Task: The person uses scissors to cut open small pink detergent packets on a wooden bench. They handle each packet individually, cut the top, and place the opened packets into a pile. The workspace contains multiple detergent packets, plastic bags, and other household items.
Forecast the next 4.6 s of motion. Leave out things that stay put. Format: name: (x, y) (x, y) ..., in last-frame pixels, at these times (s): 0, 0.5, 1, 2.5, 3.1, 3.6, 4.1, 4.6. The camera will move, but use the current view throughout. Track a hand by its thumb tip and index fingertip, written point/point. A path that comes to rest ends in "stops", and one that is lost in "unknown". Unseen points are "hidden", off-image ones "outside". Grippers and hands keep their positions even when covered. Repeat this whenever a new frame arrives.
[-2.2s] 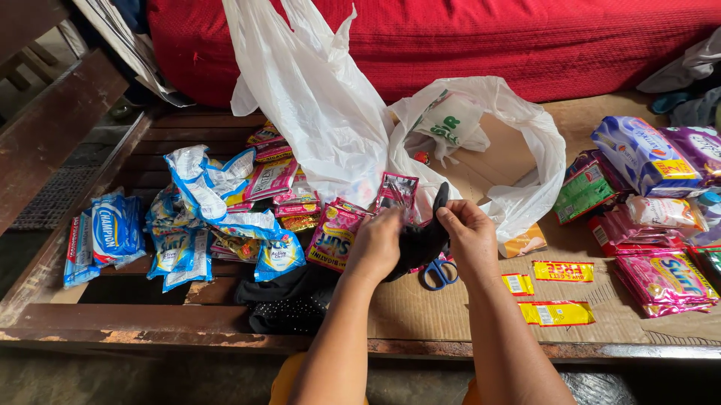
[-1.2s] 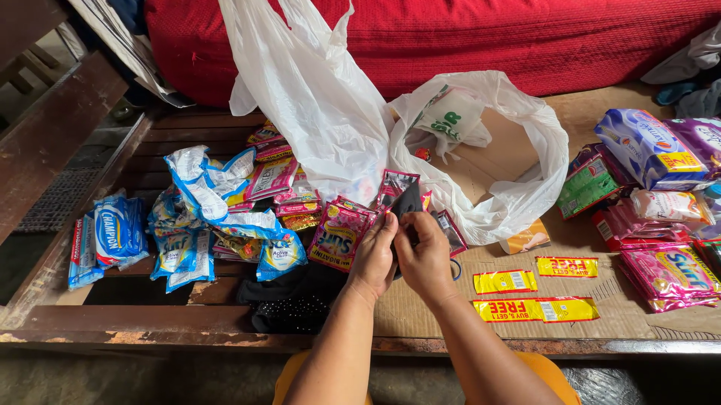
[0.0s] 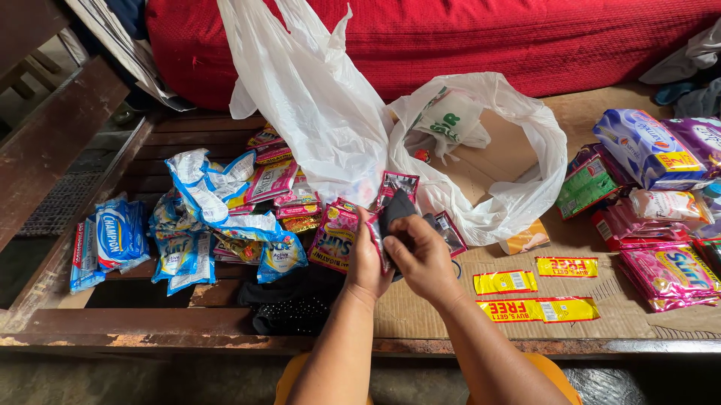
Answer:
black cloth: (398, 216) (423, 242) (412, 240) (415, 242) (423, 249) (405, 266) (406, 252) (423, 250)
pink Surf sachet: (448, 232) (448, 232) (448, 232) (448, 232) (448, 232) (448, 232) (448, 232) (430, 227)
pink Surf sachet: (399, 187) (399, 187) (399, 187) (409, 214) (407, 222) (390, 226) (360, 220) (360, 222)
pink Surf sachet: (376, 239) (396, 233) (345, 219) (349, 224) (349, 224) (349, 224) hidden hidden
left hand: (357, 211)/(400, 209) (398, 230)/(405, 214) (387, 250)/(367, 207) (404, 227)/(415, 231) (396, 228)/(407, 225) (378, 215)/(374, 192) (351, 216)/(336, 192) (414, 239)/(413, 231)
right hand: (388, 243)/(393, 233) (429, 212)/(433, 209) (438, 209)/(442, 207) (420, 212)/(423, 208) (442, 210)/(444, 207) (399, 233)/(389, 218) (425, 244)/(422, 238) (432, 224)/(434, 220)

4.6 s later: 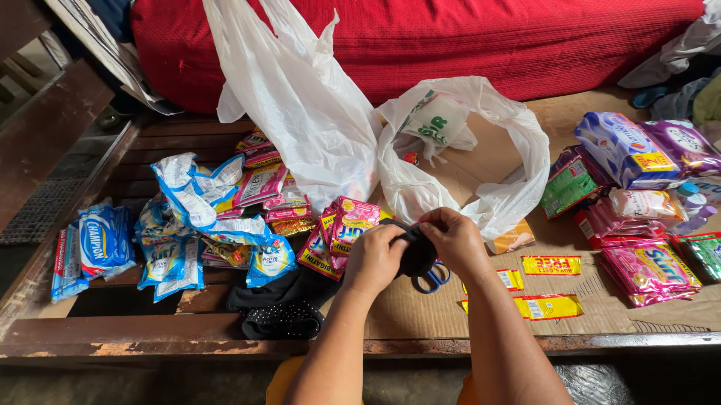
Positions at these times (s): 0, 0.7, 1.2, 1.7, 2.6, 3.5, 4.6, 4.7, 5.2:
black cloth: (415, 252) (390, 248) (368, 242) (399, 261) (415, 292) stops
pink Surf sachet: (418, 225) (399, 222) (394, 241) (429, 231) (425, 220) (401, 219) (397, 204) (395, 205) (388, 216)
left hand: (405, 240)/(404, 233) (383, 221)/(390, 216) (370, 228)/(376, 212) (407, 252)/(417, 246) (394, 230)/(393, 217) (362, 217)/(400, 221) (368, 223)/(367, 201) (364, 219)/(369, 205) (355, 214)/(361, 203)
right hand: (423, 226)/(424, 221) (404, 234)/(409, 226) (423, 225)/(428, 224) (434, 208)/(441, 210) (454, 202)/(455, 199) (421, 217)/(424, 217) (411, 223)/(412, 206) (409, 224)/(408, 206) (410, 224)/(408, 216)

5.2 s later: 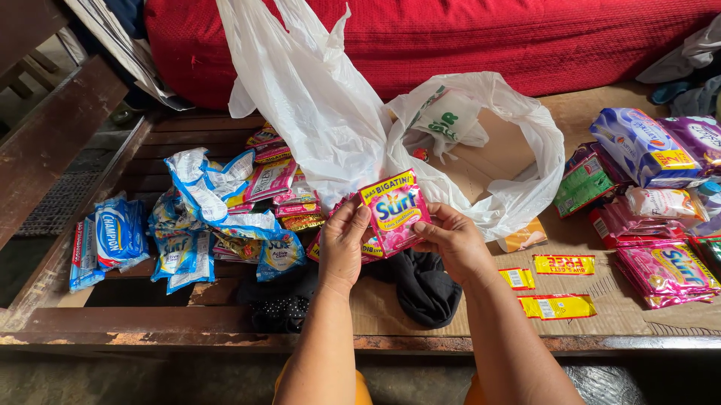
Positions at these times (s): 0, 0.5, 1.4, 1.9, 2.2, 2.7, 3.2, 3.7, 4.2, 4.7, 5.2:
pink Surf sachet: (397, 211) (400, 208) (400, 211) (400, 212) (402, 211) (406, 206) (407, 205) (407, 204) (409, 202) (420, 202) (413, 207)
left hand: (364, 210)/(370, 199) (377, 218)/(376, 193) (374, 216)/(375, 194) (374, 219)/(374, 194) (374, 224)/(377, 194) (378, 248)/(354, 210) (356, 238)/(346, 207) (369, 233)/(371, 222) (360, 210)/(362, 211) (341, 206)/(354, 198) (370, 222)/(373, 200)
right hand: (419, 221)/(417, 213) (418, 222)/(416, 211) (415, 222)/(408, 208) (415, 223)/(408, 210) (418, 218)/(407, 208) (422, 214)/(413, 207) (424, 214)/(414, 204) (427, 212)/(415, 203) (428, 210)/(415, 198) (439, 206)/(431, 201) (435, 208)/(427, 204)

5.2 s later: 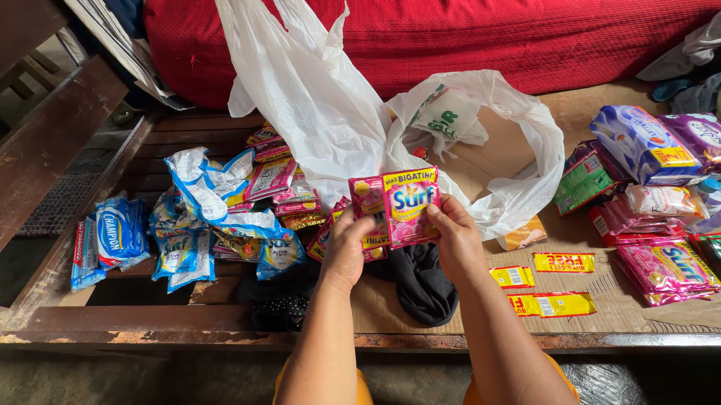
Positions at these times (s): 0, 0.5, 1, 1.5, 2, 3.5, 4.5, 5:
pink Surf sachet: (412, 206) (398, 244) (393, 247) (401, 244) (456, 200) (419, 214) (399, 227) (406, 224)
pink Surf sachet: (368, 209) (379, 233) hidden hidden hidden hidden hidden hidden
pink Surf sachet: hidden (353, 214) (353, 214) (375, 229) (333, 220) (357, 234) (354, 229) hidden
left hand: (370, 220)/(373, 199) (385, 254)/(384, 208) (382, 225)/(386, 224) (374, 215)/(372, 213) (320, 199)/(322, 202) (343, 226)/(332, 221) (349, 214)/(356, 207) (333, 241)/(321, 224)
right hand: (435, 206)/(427, 202) (418, 240)/(410, 229) (407, 239)/(409, 239) (417, 230)/(405, 214) (470, 201)/(458, 184) (429, 208)/(430, 210) (413, 219)/(403, 211) (421, 216)/(422, 194)

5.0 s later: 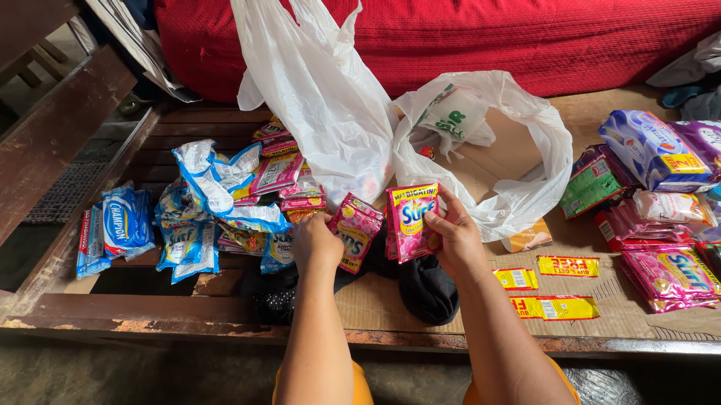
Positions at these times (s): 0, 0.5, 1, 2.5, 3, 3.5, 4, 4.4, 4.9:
pink Surf sachet: (415, 220) (420, 213) (390, 259) (421, 221) (401, 265) (391, 259) (413, 231) (427, 222) (424, 226)
pink Surf sachet: (354, 233) (356, 235) (370, 229) hidden hidden hidden hidden hidden hidden
pink Surf sachet: hidden hidden hidden (360, 227) (369, 214) (381, 231) hidden hidden hidden
pink Surf sachet: hidden hidden hidden hidden (361, 243) (361, 243) (356, 227) (360, 220) (366, 215)
left hand: (340, 235)/(328, 218) (332, 242)/(331, 234) (384, 230)/(381, 203) (339, 239)/(346, 213) (359, 215)/(343, 181) (383, 215)/(386, 213) (339, 231)/(333, 214) (341, 212)/(349, 210) (346, 212)/(359, 206)
right hand: (430, 213)/(431, 190) (435, 206)/(434, 196) (405, 248)/(400, 238) (436, 212)/(439, 191) (411, 250)/(408, 242) (403, 246)/(402, 234) (429, 218)/(429, 215) (443, 208)/(446, 203) (441, 213)/(442, 194)

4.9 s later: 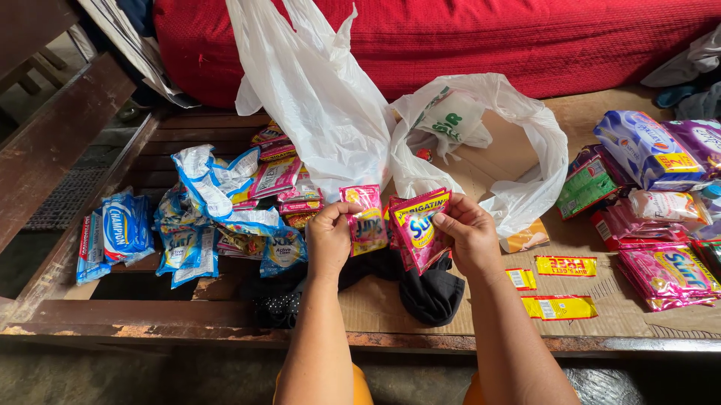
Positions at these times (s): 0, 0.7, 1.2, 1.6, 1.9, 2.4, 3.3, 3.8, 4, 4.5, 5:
pink Surf sachet: (421, 228) (431, 226) (409, 264) (397, 257) (395, 256) (425, 219) (557, 221) (672, 249) (689, 256) (683, 284) (703, 274)
pink Surf sachet: (364, 218) (369, 212) (379, 239) hidden hidden hidden hidden hidden hidden hidden hidden
left hand: (344, 215)/(358, 209) (365, 219)/(339, 174) (385, 222)/(376, 211) (384, 221)/(387, 230) (375, 211)/(384, 219) (438, 240)/(399, 186) (482, 200)/(506, 185) (613, 244)/(583, 215) (644, 252)/(602, 220) (640, 267)/(621, 241) (646, 265)/(627, 239)
right hand: (438, 215)/(439, 196) (445, 211)/(448, 203) (417, 246)/(414, 236) (403, 242)/(402, 232) (404, 236)/(403, 230) (443, 210)/(445, 203) (544, 232)/(588, 196) (656, 251)/(710, 246) (686, 268)/outside (690, 300)/(702, 293) (714, 285)/outside

